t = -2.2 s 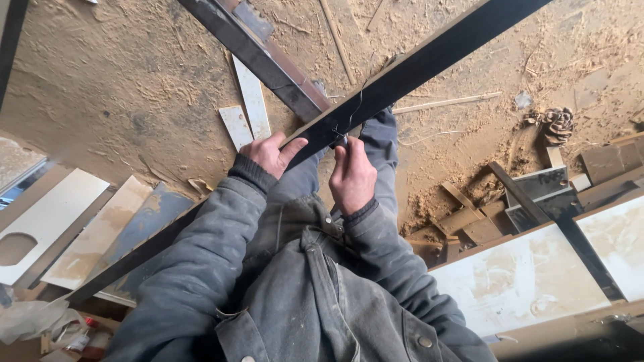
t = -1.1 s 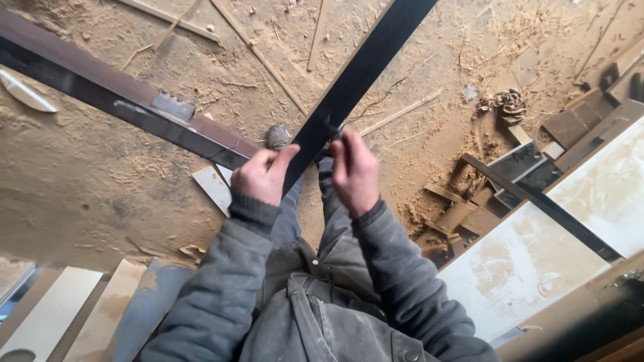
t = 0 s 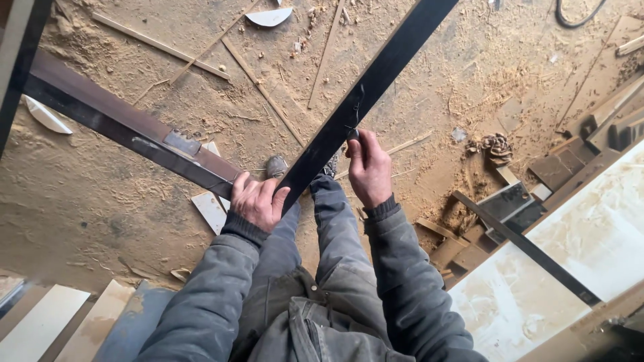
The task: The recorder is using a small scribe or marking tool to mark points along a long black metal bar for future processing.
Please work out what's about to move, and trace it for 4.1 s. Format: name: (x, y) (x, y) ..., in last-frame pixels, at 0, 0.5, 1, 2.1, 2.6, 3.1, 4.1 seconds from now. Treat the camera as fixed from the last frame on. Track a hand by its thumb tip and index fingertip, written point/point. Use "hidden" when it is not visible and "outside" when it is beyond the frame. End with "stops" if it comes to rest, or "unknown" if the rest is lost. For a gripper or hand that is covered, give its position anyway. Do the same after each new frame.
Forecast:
long black bar: (355, 106) (346, 119) (340, 124) (317, 151) (304, 168) (302, 174) (307, 166)
small metal scribe tool: (353, 135) (340, 151) (327, 166) (291, 207) (267, 236) (286, 219) (293, 211)
left hand: (288, 189)/(277, 184) (286, 190)/(276, 186) (284, 190)/(275, 186) (275, 189)/(273, 174) (274, 192)/(274, 176) (279, 198)/(272, 171) (244, 248)/(221, 220)
right hand: (353, 139)/(353, 132) (340, 156)/(341, 149) (326, 172)/(329, 163) (291, 211)/(295, 201) (266, 243)/(270, 233) (285, 225)/(289, 217) (291, 217)/(296, 209)

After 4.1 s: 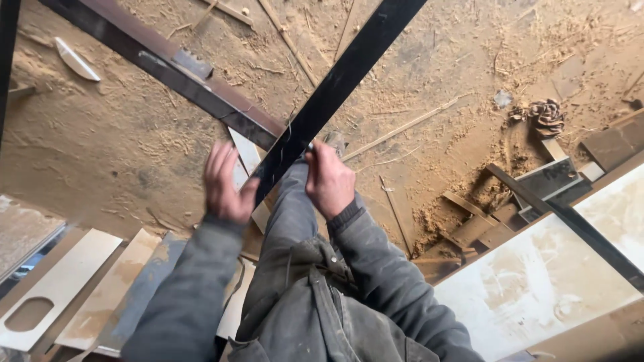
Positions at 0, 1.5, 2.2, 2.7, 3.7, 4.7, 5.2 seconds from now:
long black bar: (329, 96) (330, 99) (332, 99) (327, 105) (377, 49) (336, 97) (333, 102)
small metal scribe tool: (310, 148) (377, 70) (299, 170) (339, 117) (367, 91) (328, 135) (273, 204)
left hand: (256, 181)/(232, 150) (306, 122)/(294, 126) (297, 124)/(298, 113) (299, 124)/(298, 114) (363, 47)/(348, 58) (308, 125)/(296, 123) (307, 125)/(295, 125)
right hand: (308, 155)/(314, 145) (374, 74)/(373, 70) (297, 177)/(301, 166) (340, 122)/(343, 118) (362, 102)/(371, 89) (325, 144)/(330, 132) (274, 214)/(275, 203)

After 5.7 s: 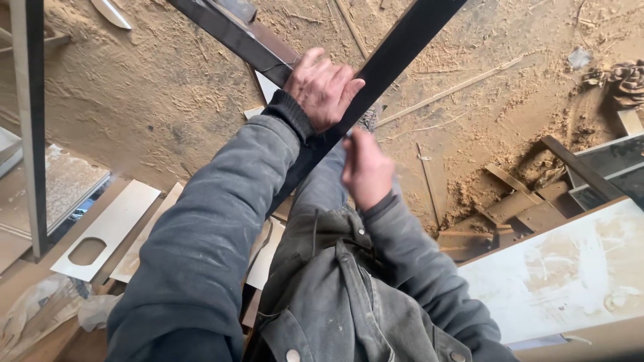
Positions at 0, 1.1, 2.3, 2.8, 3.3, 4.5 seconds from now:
long black bar: (380, 70) outside (369, 68) outside outside hidden
small metal scribe tool: (349, 134) (388, 195) (427, 227) (519, 192) outside outside
left hand: (361, 82)/(346, 80) (366, 108)/(343, 74) (270, 200)/(248, 180) (345, 121)/(336, 106) outside unknown
right hand: (347, 142)/(350, 129) (375, 198)/(393, 191) (412, 236)/(432, 223) (502, 198)/(528, 186) outside outside

